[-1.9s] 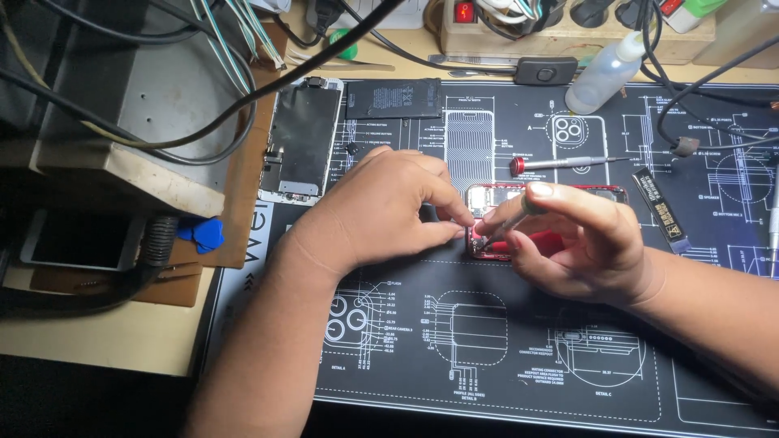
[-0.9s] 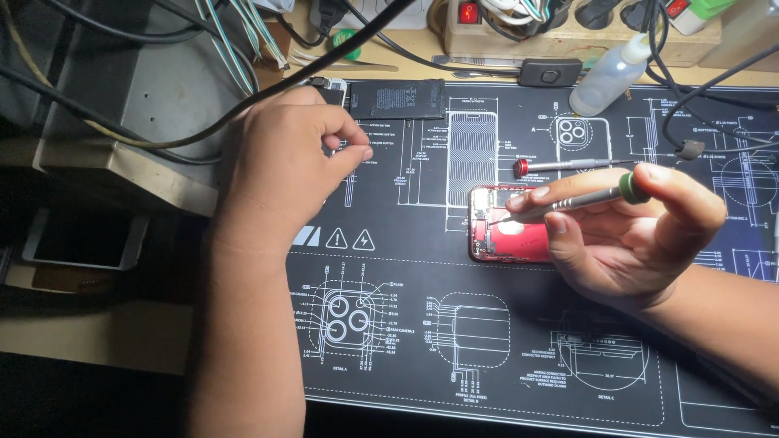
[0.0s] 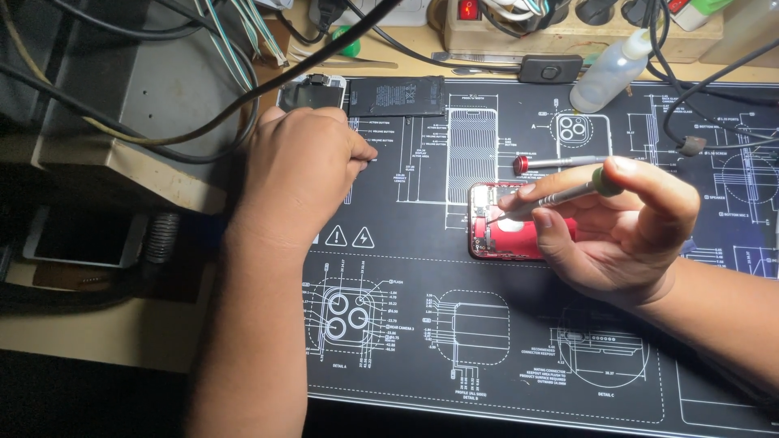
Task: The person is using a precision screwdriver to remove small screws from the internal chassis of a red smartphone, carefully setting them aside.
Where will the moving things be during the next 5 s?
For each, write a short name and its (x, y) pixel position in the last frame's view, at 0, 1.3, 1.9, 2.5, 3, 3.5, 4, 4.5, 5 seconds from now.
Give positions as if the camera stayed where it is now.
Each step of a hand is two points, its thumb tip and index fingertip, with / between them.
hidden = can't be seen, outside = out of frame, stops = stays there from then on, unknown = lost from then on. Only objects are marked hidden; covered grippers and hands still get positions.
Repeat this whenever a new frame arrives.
green-capped precision screwdriver: (554, 198) (499, 212) (470, 149) (457, 123) stops
red-capped precision screwdriver: (568, 161) (568, 161) (568, 161) (533, 167) (532, 162) (562, 155) (553, 201) (525, 223) (511, 238)
left hand: (361, 162)/(372, 155) (504, 297)/(513, 227) (471, 211)/(489, 176) (463, 191)/(475, 163) (465, 187)/(479, 160) (473, 214)/(498, 168) (481, 267)/(484, 184) (481, 262)/(484, 185) (482, 257)/(485, 185)
right hand: (542, 213)/(623, 177) (496, 221)/(490, 224) (528, 191)/(519, 183) (554, 176)/(554, 169) (555, 171)/(561, 167) (560, 160)/(563, 146) (531, 225)/(613, 152) (515, 245)/(551, 193) (507, 252)/(533, 222)

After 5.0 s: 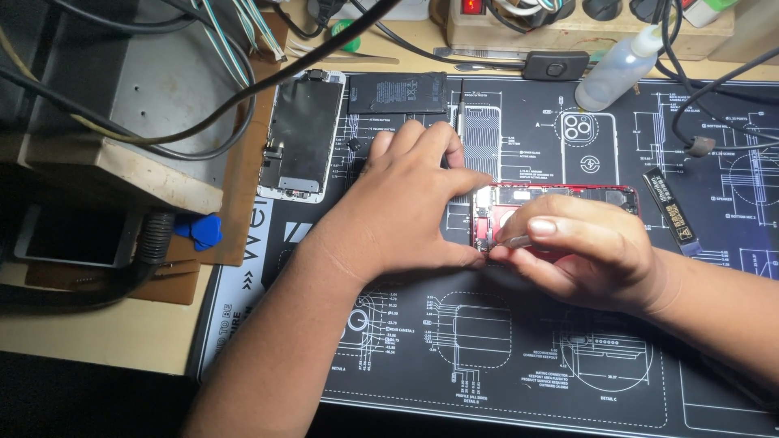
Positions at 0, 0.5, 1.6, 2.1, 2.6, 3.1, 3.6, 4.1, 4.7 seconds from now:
red-capped precision screwdriver: (516, 242) (521, 239) (526, 239) (548, 222) (598, 214) (580, 217) (571, 215) (572, 217) (558, 216)
left hand: (484, 259)/(488, 185) (483, 265)/(491, 183) (481, 271)/(494, 186) (484, 244)/(489, 239) (429, 168)/(420, 165) (381, 167)/(380, 169) (391, 162)/(394, 170) (387, 161)/(399, 167) (439, 203)/(447, 190)
right hand: (510, 254)/(538, 225) (521, 268)/(547, 221) (525, 256)/(555, 219) (539, 239)/(602, 198) (577, 230)/(677, 212) (565, 232)/(652, 214) (557, 232)/(637, 206) (557, 232)/(641, 204) (545, 230)/(616, 201)

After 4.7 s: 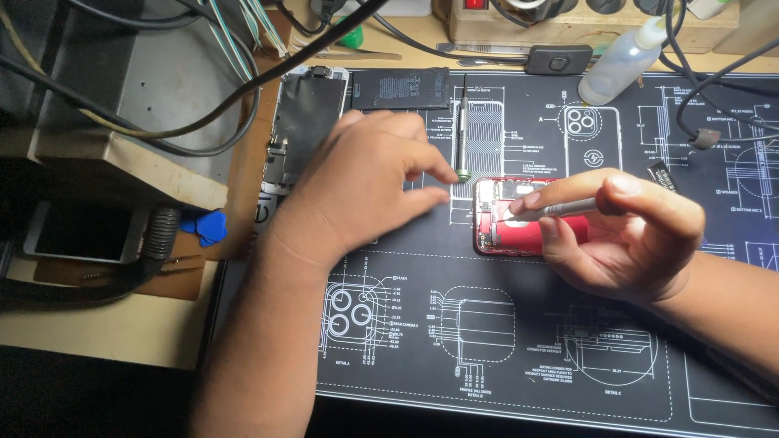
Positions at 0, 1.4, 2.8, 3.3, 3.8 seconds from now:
red-capped precision screwdriver: (561, 208) (529, 200) (533, 198) (546, 194) (571, 202)
left hand: (442, 198)/(450, 185) (483, 234)/(477, 236) (481, 234)/(483, 235) (485, 227)/(490, 228) (484, 222)/(482, 227)
right hand: (548, 223)/(620, 192) (516, 214)/(559, 168) (518, 220)/(563, 163) (535, 214)/(596, 158) (548, 221)/(639, 183)

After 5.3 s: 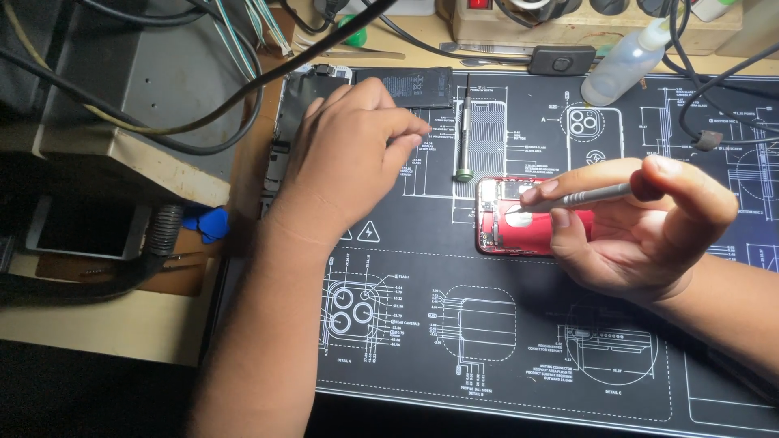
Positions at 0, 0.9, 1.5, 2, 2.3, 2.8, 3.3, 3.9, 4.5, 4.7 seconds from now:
red-capped precision screwdriver: (583, 197) (613, 180) (608, 180) (605, 182) (577, 187) (540, 162) (535, 160) stops
left hand: (412, 139)/(427, 135) (495, 235)/(487, 236) (490, 229)/(493, 232) (489, 217)/(485, 219) (482, 221)/(483, 222) (478, 215)/(482, 225) (482, 223)/(482, 224) (484, 226)/(481, 222) (466, 216)/(484, 223) (470, 219)/(487, 224)
right hand: (564, 209)/(655, 182) (584, 192)/(692, 164) (580, 196)/(688, 162) (579, 197)/(686, 160) (553, 204)/(644, 151) (523, 185)/(576, 117) (520, 183)/(563, 112) (519, 182)/(560, 112) stops

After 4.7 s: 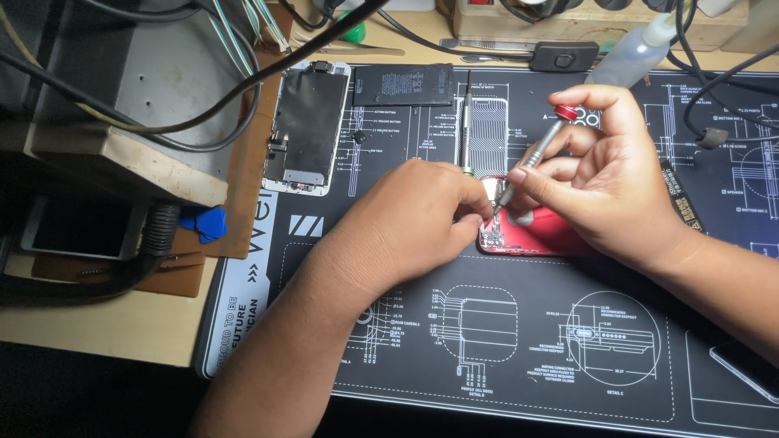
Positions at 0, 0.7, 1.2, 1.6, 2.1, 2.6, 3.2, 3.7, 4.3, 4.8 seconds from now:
red-capped precision screwdriver: (533, 158) (533, 160) (545, 152) (540, 154) (537, 157) (538, 157) (546, 151) stops
left hand: (471, 218)/(488, 223) (471, 225)/(489, 219) (469, 224)/(477, 216) (471, 221)/(472, 224) (485, 228)/(477, 222) (484, 223)/(483, 224) (480, 217)/(473, 222) (378, 138)/(372, 143) (387, 153)/(396, 160) (386, 148)/(390, 162)
right hand: (519, 179)/(557, 109) (521, 182)/(560, 112) (532, 164)/(583, 102) (524, 171)/(573, 107) (522, 177)/(569, 111) (522, 180)/(569, 111) (534, 170)/(583, 99) stops

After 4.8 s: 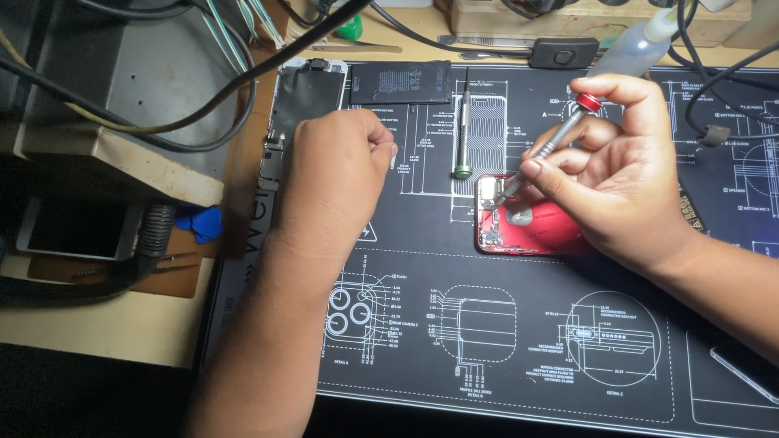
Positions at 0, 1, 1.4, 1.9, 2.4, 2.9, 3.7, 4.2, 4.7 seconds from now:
green-capped precision screwdriver: (465, 123) (465, 123) (467, 124) (474, 119) (578, 179) (551, 217) (529, 235) stops
red-capped precision screwdriver: (544, 151) (590, 145) (562, 134) (554, 140) (574, 149) stops
left hand: (384, 146)/(387, 160) (431, 174)/(436, 151) (465, 181)/(473, 162) (473, 165)/(482, 159) (524, 193)/(547, 148) (480, 261)/(490, 186) (478, 248)/(485, 183) (513, 250)/(539, 233) (528, 249)/(512, 242)
right hand: (532, 172)/(580, 97) (615, 172)/(608, 154) (578, 158)/(588, 150) (581, 125)/(571, 121) (569, 177)/(568, 162) (542, 234)/(595, 184) (521, 256)/(564, 221) (542, 249)/(565, 230) (535, 246)/(557, 233)

